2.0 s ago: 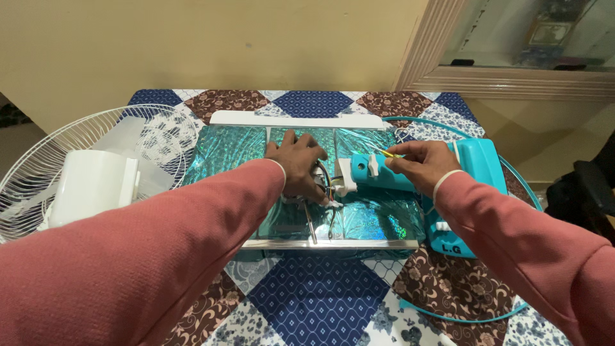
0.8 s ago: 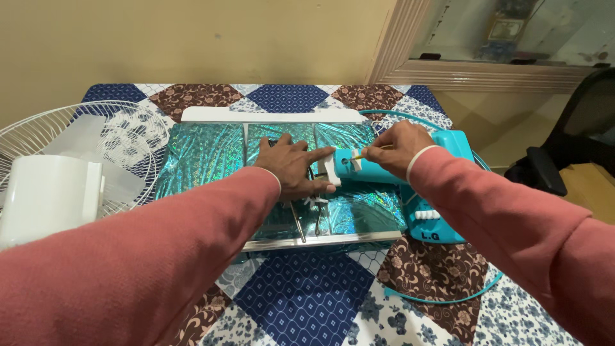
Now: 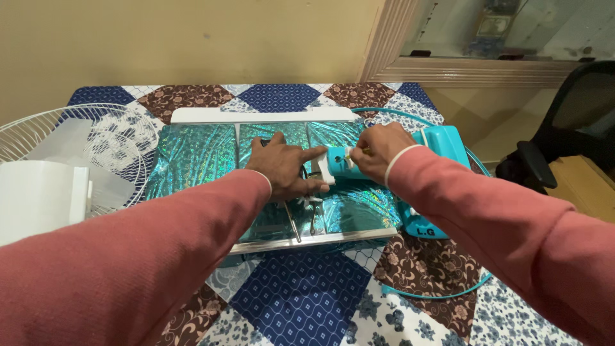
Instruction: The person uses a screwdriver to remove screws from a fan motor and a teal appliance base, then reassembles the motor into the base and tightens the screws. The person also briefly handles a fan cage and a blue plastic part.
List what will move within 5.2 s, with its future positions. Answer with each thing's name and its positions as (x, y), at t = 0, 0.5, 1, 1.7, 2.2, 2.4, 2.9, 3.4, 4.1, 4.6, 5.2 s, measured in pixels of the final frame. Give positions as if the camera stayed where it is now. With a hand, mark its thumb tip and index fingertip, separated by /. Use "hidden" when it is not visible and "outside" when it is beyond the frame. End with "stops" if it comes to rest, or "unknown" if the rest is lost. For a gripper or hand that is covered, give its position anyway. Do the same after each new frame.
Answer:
yellow-handled screwdriver: (363, 151) hidden hidden hidden hidden hidden hidden hidden (352, 157) (357, 145) (354, 150)
left hand: (331, 192)/(325, 151) (326, 195)/(322, 153) (326, 194)/(320, 152) (332, 192)/(309, 178) (326, 194)/(305, 177) (327, 195)/(306, 173) (329, 192)/(312, 163) (333, 193)/(312, 171) (332, 197)/(311, 179) (332, 198)/(312, 174) (331, 199)/(310, 173)
right hand: (351, 151)/(364, 155) (345, 157)/(362, 156) (351, 163)/(355, 160) (348, 156)/(356, 162) (349, 163)/(356, 165) (352, 167)/(361, 168) (364, 168)/(361, 156) (352, 158)/(352, 156) (353, 163)/(352, 152) (353, 157)/(355, 144) (350, 162)/(335, 135)

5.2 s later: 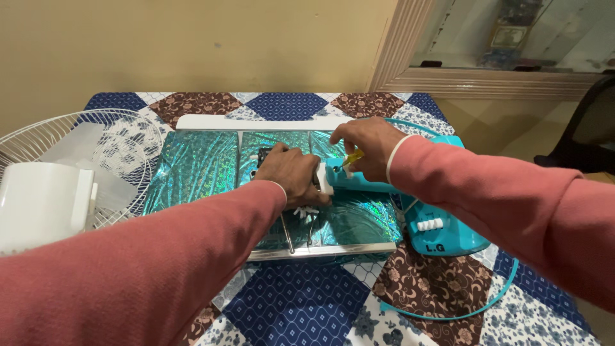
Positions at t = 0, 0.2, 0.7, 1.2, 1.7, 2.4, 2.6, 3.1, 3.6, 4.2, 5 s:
yellow-handled screwdriver: (354, 157) (355, 155) (357, 150) (358, 155) (370, 155) (356, 152) (357, 158) (367, 151) (354, 147) (355, 156) (362, 158)
left hand: (329, 205)/(310, 179) (328, 205)/(310, 181) (330, 206)/(311, 182) (329, 206)/(311, 182) (330, 206)/(311, 181) (334, 207)/(314, 179) (334, 207)/(313, 178) (335, 206)/(317, 171) (329, 211)/(325, 159) stops
right hand: (350, 169)/(336, 142) (336, 156)/(348, 144) (347, 164)/(344, 143) (350, 170)/(348, 141) (352, 162)/(356, 155) (359, 162)/(348, 160) (361, 165)/(343, 156) (355, 157)/(361, 151) (351, 161)/(344, 152) (350, 163)/(352, 156) (352, 165)/(356, 160)

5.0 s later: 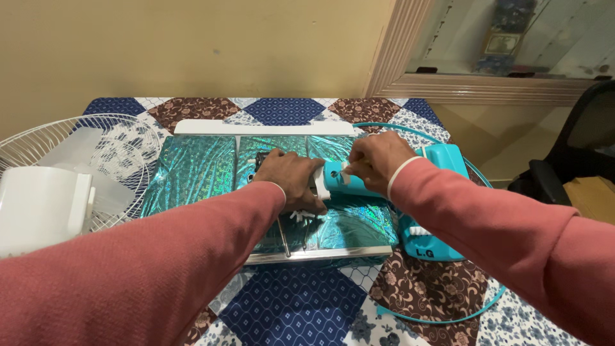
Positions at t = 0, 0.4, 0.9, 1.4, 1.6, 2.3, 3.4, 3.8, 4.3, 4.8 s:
yellow-handled screwdriver: (359, 162) (355, 159) (347, 166) (351, 158) (353, 156) (353, 153) (355, 161) (348, 167) (347, 156) (348, 167)
right hand: (349, 169)/(353, 164) (350, 169)/(346, 160) (341, 160)/(352, 160) (350, 171)/(338, 158) (332, 165)/(346, 152) (347, 164)/(342, 158) (344, 172)/(344, 153) (350, 159)/(347, 154) (345, 167)/(340, 158) (341, 155)/(360, 162)

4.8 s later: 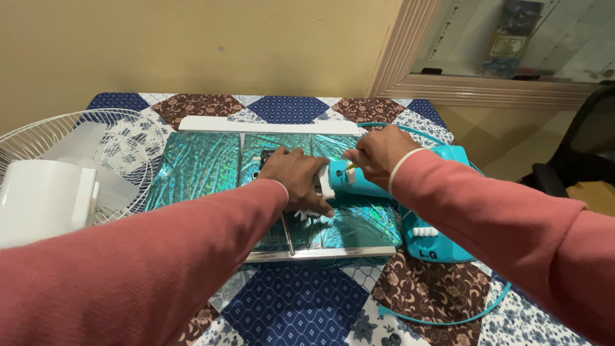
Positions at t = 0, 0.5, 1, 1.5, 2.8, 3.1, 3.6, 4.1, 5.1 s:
yellow-handled screwdriver: (352, 166) (357, 161) (359, 162) (361, 161) (398, 178) (378, 157) (349, 158) (329, 161) (385, 146)
metal fan motor: (285, 193) (276, 192) (275, 192) (276, 192) (278, 192) (283, 199) (280, 216) stops
left hand: (329, 218)/(325, 165) (311, 212)/(312, 166) (316, 205)/(313, 168) (315, 205)/(315, 168) (336, 184)/(314, 167) (338, 197)/(318, 171) (342, 214)/(320, 192) (340, 211)/(323, 186) (330, 197)/(309, 195)
right hand: (346, 155)/(364, 162) (357, 171)/(351, 162) (340, 171)/(350, 159) (358, 166)/(357, 150) (370, 158)/(366, 160) (366, 184)/(360, 160) (347, 174)/(342, 167) (335, 179)/(332, 169) (367, 162)/(361, 163)

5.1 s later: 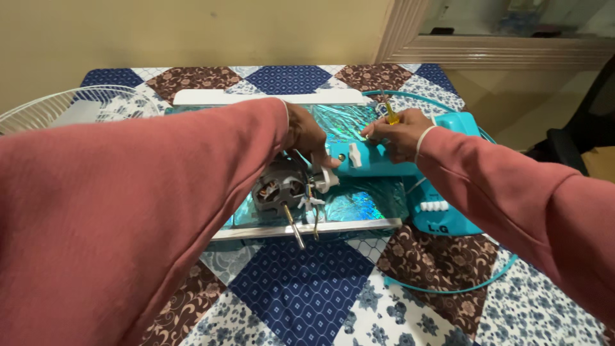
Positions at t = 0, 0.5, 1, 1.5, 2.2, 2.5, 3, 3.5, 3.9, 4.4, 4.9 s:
yellow-handled screwdriver: (391, 114) (377, 114) (347, 114) (360, 150) (377, 90) (374, 101) (381, 100) (384, 100) (385, 99) (387, 100) (389, 85)
long metal bolt: hidden hidden hidden hidden (342, 123) (344, 132) (353, 135) (355, 135) (354, 135) (356, 135) (349, 110)
left hand: (335, 170)/(313, 168) (334, 175)/(312, 176) (333, 172)/(328, 177) (330, 172)/(314, 174) (335, 143)/(337, 129) (319, 143)/(330, 133) (320, 151)/(337, 148) (319, 148)/(335, 146) (325, 141)/(337, 139) (323, 143)/(322, 140) (328, 99)/(327, 102)
right hand: (373, 132)/(366, 133) (362, 136)/(359, 132) (341, 132)/(335, 125) (344, 173)/(338, 151) (354, 110)/(358, 116) (354, 119)/(355, 124) (362, 119)/(367, 125) (365, 123)/(368, 126) (365, 121)/(368, 125) (366, 123)/(367, 126) (363, 107)/(360, 104)

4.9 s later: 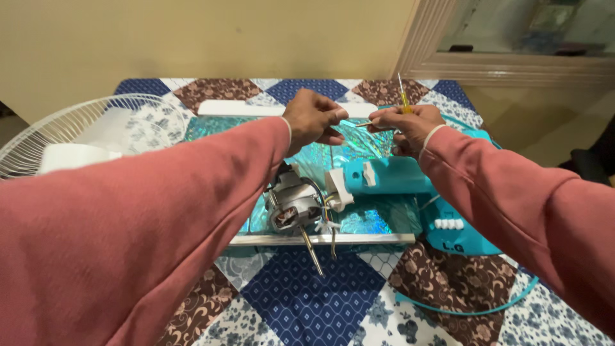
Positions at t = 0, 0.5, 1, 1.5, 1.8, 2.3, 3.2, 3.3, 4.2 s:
yellow-handled screwdriver: (405, 102) (409, 81) (427, 78) (422, 89) (412, 93) (412, 101) (231, 144) (188, 157) (74, 251)
long metal bolt: (364, 124) (367, 106) (391, 104) (398, 114) (397, 122) (394, 126) (154, 195) (101, 214) hidden
left hand: (344, 113)/(343, 116) (351, 111)/(346, 105) (369, 104)/(363, 103) (373, 113)/(365, 105) (376, 121)/(367, 109) (367, 125)/(361, 119) (184, 180)/(185, 170) (143, 197)/(145, 186) outside
right hand: (379, 122)/(376, 119) (378, 98)/(371, 95) (392, 96)/(385, 92) (394, 105)/(385, 105) (387, 98)/(381, 124) (383, 110)/(378, 124) (201, 173)/(210, 171) (158, 176)/(177, 188) (55, 278)/(75, 275)

